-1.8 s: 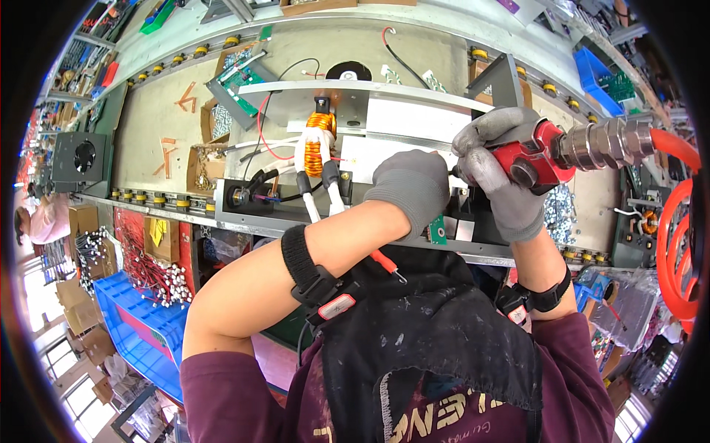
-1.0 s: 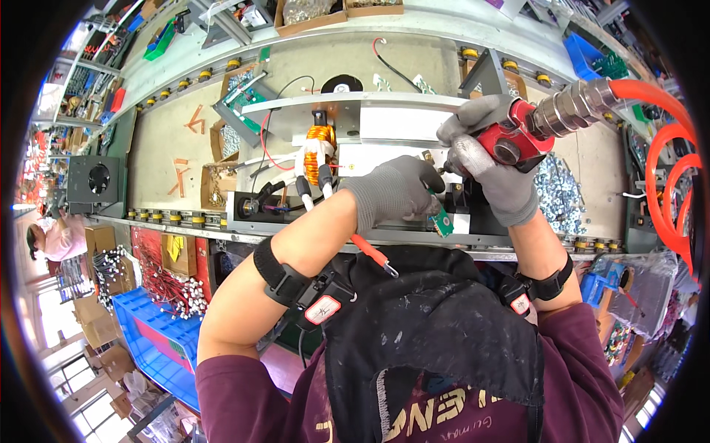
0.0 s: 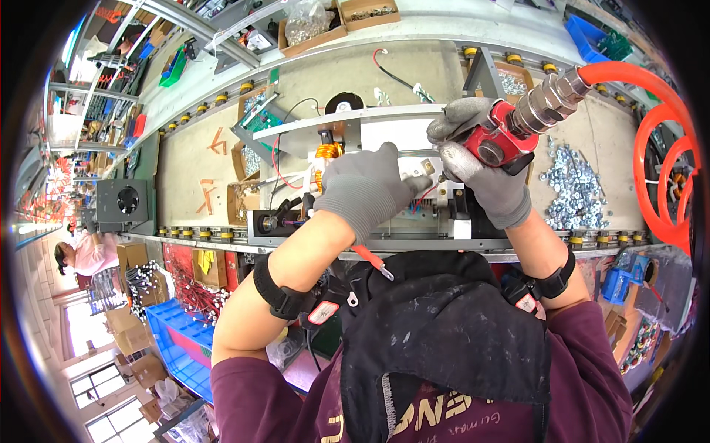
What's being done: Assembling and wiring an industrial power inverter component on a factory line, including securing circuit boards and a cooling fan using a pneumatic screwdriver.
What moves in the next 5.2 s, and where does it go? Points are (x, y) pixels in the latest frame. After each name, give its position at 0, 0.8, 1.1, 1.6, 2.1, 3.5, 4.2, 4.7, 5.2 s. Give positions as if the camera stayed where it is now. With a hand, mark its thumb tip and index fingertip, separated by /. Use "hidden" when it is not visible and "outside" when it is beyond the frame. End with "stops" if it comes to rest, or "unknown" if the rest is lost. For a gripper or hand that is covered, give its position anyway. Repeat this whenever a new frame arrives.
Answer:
red pneumatic screwdriver: (499, 136) (504, 137) (514, 138) (527, 168) (557, 172) (605, 181) (616, 176) (631, 197) (649, 198)
small green circuit board: (422, 190) (426, 173) (435, 171) (492, 176) stops
brass screw: hidden hidden hidden hidden hidden hidden (446, 130) (482, 145) (513, 124)
left hand: (416, 177)/(379, 176) (408, 164)/(395, 158) (423, 150)/(425, 143) (246, 139)/(247, 136) (285, 221)/(281, 222) (292, 195)/(292, 192) (435, 105)/(456, 142) (479, 114)/(477, 163) (475, 187)/(478, 175)
right hand: (449, 152)/(453, 110) (449, 156)/(457, 114) (459, 141)/(469, 106) (517, 151)/(524, 119) (576, 154)/(577, 130) (614, 160)/(616, 143) (668, 238)/(677, 146) (666, 233)/(677, 149) unknown

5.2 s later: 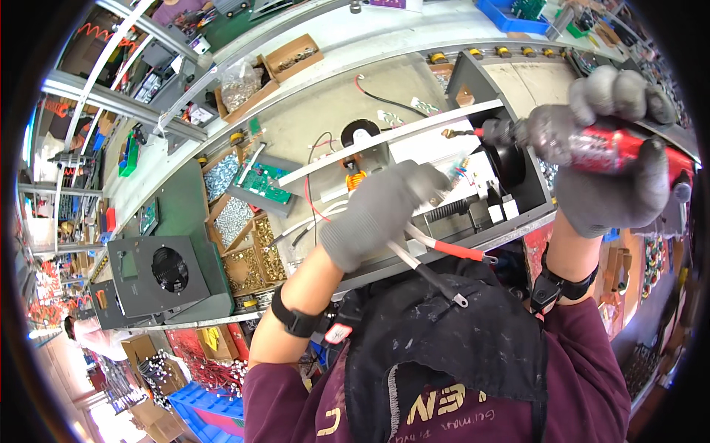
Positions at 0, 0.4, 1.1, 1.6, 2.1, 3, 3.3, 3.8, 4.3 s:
red pneumatic screwdriver: (599, 147) (624, 149) (552, 133) (540, 138) (517, 148) (425, 169) (380, 273) (427, 280) (526, 165)
white cable with red sleeve: (444, 247) (296, 132) (443, 153) (444, 166) (437, 169) (389, 168) stops
white cable with black sleeve: (419, 267) (419, 267) (419, 267) (419, 267) (419, 267) (419, 267) (419, 267) (419, 267) (253, 142)
brass screw: (449, 133) (500, 121) (470, 133) (458, 138) (439, 144) hidden hidden hidden hidden
brass screw: hidden hidden hidden hidden hidden hidden hidden (295, 220) (386, 161)
left hand: (437, 197)/(437, 185) (305, 117)/(301, 110) (424, 162)/(422, 156) (425, 173)/(428, 165) (420, 168)/(421, 159) (346, 144)/(373, 157) (332, 180)/(361, 192) (351, 198)/(357, 205) (261, 150)/(255, 145)
right hand: (661, 171)/(654, 105) (672, 174)/(670, 131) (571, 137)/(566, 102) (554, 139)/(554, 114) (505, 158)/(517, 121) (495, 219)/(461, 64) (450, 340)/(420, 222) (489, 345)/(512, 249) (589, 180)/(581, 96)

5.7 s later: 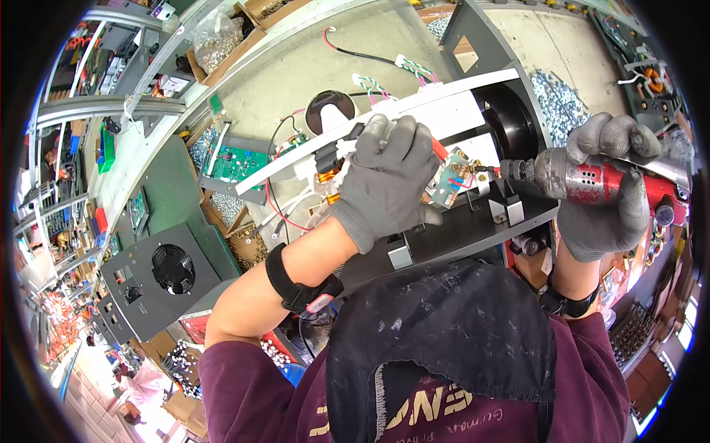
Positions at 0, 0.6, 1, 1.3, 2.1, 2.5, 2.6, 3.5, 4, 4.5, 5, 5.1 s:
red pneumatic screwdriver: (597, 181) (564, 203) (537, 234) (529, 244) (525, 236) (527, 228) (530, 224) (499, 215) (489, 218) (492, 221) (522, 182) (523, 177)
white cable with black sleeve: (372, 131) (373, 131) (372, 129) (376, 130) (396, 161) stops
brass screw: (476, 168) (452, 188) hidden hidden hidden hidden hidden hidden hidden hidden hidden hidden
left hand: (436, 218)/(424, 161) (438, 208)/(423, 164) (444, 202)/(429, 163) (438, 192)/(432, 162) (410, 129)/(405, 83) (427, 92)/(408, 108) (432, 94)/(412, 102) (412, 162)/(436, 114) (414, 164)/(438, 111) (414, 162)/(438, 114) (411, 158)/(427, 117) (411, 157)/(427, 116)
right hand: (636, 192)/(636, 131) (576, 216)/(584, 154) (503, 246)/(536, 206) (480, 246)/(500, 208) (465, 242)/(478, 199) (464, 246)/(476, 195) (467, 243)/(477, 193) (457, 239)/(477, 198) (454, 225)/(486, 189) (451, 233)/(476, 191) (518, 193)/(534, 123) (513, 184)/(536, 129)

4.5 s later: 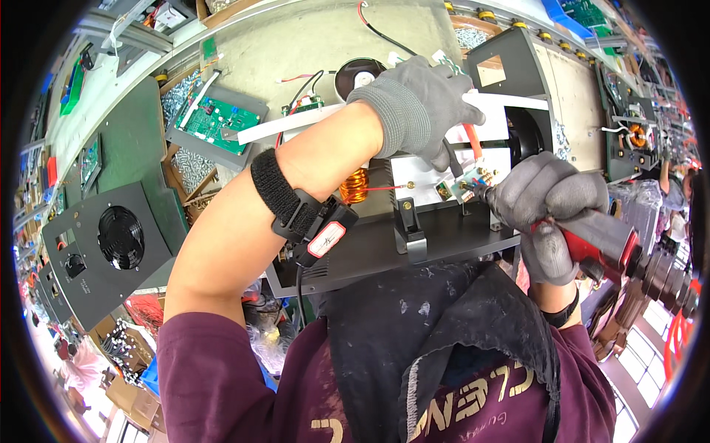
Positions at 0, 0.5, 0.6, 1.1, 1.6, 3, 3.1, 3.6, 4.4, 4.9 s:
red pneumatic screwdriver: (571, 235) (589, 208) (587, 203) (590, 193) (595, 203) (578, 200) (577, 201) (579, 203) (575, 184) (379, 378)
left hand: (437, 158)/(470, 118) (434, 152)/(460, 118) (435, 151)/(460, 116) (437, 152)/(461, 116) (435, 156)/(475, 127) (444, 112)/(462, 75) (335, 57)/(340, 16) (222, 130)/(218, 128) (176, 165)/(179, 159) (248, 233)/(265, 225)
right hand: (537, 239)/(555, 206) (585, 216)/(605, 168) (582, 208)/(601, 170) (573, 184)/(588, 159) (560, 185)/(574, 157) (577, 182)/(577, 154) (581, 188)/(585, 165) (602, 202)/(597, 180) (583, 170)/(586, 152) (456, 429)/(442, 436)

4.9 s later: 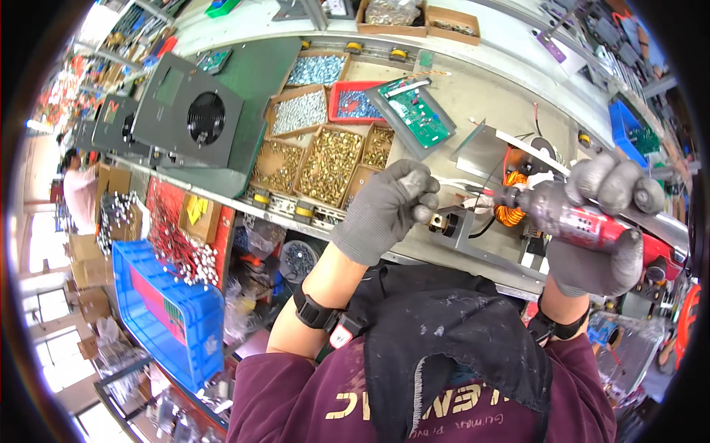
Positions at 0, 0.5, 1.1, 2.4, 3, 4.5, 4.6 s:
red pneumatic screwdriver: (588, 226) (395, 203) (210, 121) (448, 91) (381, 126) (445, 213) (449, 213)
left hand: (416, 166)/(426, 173) (341, 180)/(365, 196) (275, 127)/(305, 165) (324, 101)/(330, 108) (207, 218)/(200, 230) (206, 232)/(190, 225) (206, 232)/(190, 224)
right hand: (635, 257)/(646, 191) (436, 228)/(419, 134) (210, 132)/(209, 86) (469, 73)/(477, 57) (390, 111)/(402, 73) (471, 217)/(481, 154) (477, 221)/(488, 158)

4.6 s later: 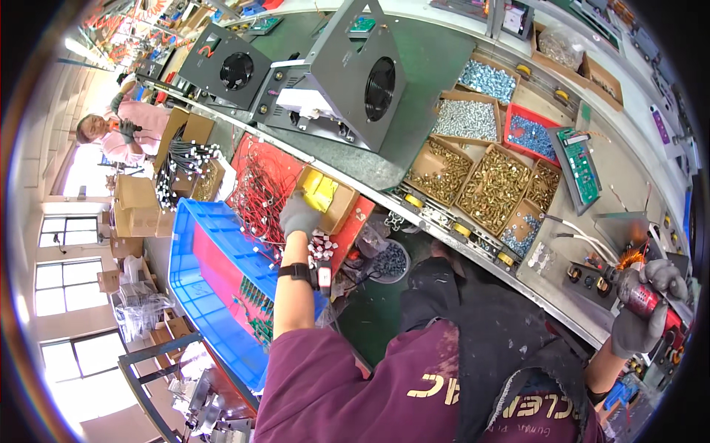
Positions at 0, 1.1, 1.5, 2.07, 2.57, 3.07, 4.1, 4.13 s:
yellow rectangular plate: (314, 195) (668, 326) (666, 324) (666, 324) (672, 319) stops
left hand: (321, 210)/(299, 196) (660, 335)/(667, 314) (658, 331)/(667, 310) (659, 331)/(666, 311) (678, 326)/(674, 324) (678, 325)/(673, 331) (678, 307)/(673, 311) (678, 307)/(673, 311)

